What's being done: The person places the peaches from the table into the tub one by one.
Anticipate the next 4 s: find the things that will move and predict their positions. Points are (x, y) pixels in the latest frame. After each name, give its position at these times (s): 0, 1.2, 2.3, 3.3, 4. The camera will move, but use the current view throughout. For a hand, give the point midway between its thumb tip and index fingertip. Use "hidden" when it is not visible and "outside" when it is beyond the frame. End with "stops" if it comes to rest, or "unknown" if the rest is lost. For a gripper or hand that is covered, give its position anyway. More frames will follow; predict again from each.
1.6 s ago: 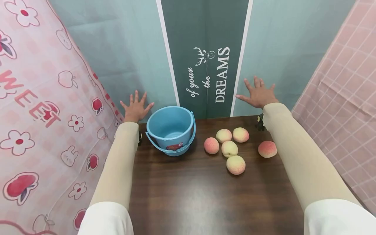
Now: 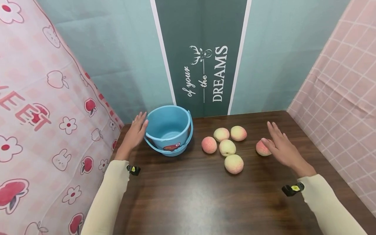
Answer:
blue plastic bucket: (169, 130) (171, 134) (174, 142) stops
pink-red peach: (264, 148) (264, 148) (264, 148) (253, 142) (236, 132)
left hand: (148, 117) (149, 126) (155, 136) stops
right hand: (272, 132) (270, 148) (266, 146) (257, 139) (240, 129)

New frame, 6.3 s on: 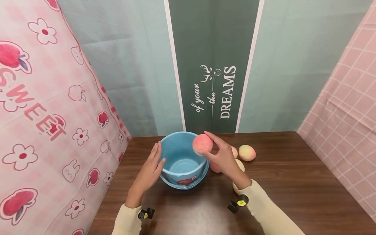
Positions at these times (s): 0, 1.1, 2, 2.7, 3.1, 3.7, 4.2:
pink-red peach: (203, 144) (192, 147) (188, 151) (178, 170) stops
right hand: (206, 143) (192, 146) (187, 152) (188, 155) (193, 154) (197, 151) (206, 149)

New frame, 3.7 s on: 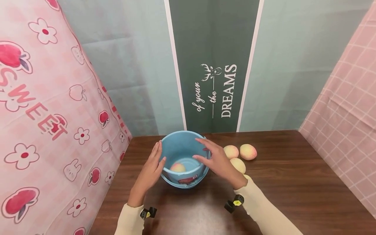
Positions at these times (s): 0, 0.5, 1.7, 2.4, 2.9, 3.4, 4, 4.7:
right hand: (198, 150) (207, 148) (225, 146) (239, 145) (244, 145) (248, 147) (252, 150) (256, 150)

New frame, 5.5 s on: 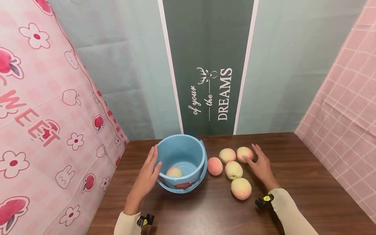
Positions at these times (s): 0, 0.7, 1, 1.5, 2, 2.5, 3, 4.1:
yellow peach with pink blush: (245, 155) (245, 155) (245, 154) (244, 154) (244, 152) (244, 153) (244, 153) (237, 144)
right hand: (254, 151) (252, 153) (251, 153) (250, 153) (250, 152) (250, 153) (250, 153) (244, 144)

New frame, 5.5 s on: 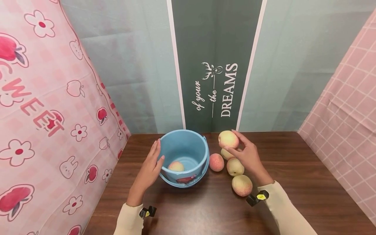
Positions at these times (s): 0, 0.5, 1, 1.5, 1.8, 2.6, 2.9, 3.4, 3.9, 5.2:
yellow peach with pink blush: (229, 140) (222, 141) (217, 142) (212, 142) (210, 142) (199, 143) (197, 143) (193, 145) (191, 145) (193, 164)
right hand: (233, 140) (227, 141) (221, 141) (216, 142) (214, 142) (203, 144) (200, 144) (196, 145) (193, 146) (193, 148)

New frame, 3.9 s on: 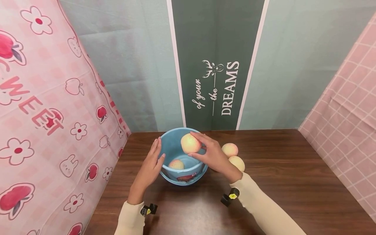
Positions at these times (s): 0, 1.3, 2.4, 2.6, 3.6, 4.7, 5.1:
yellow peach with pink blush: (191, 144) (193, 163) stops
right hand: (193, 145) (193, 147) (204, 149) (206, 149) (222, 150) (234, 158) (237, 161)

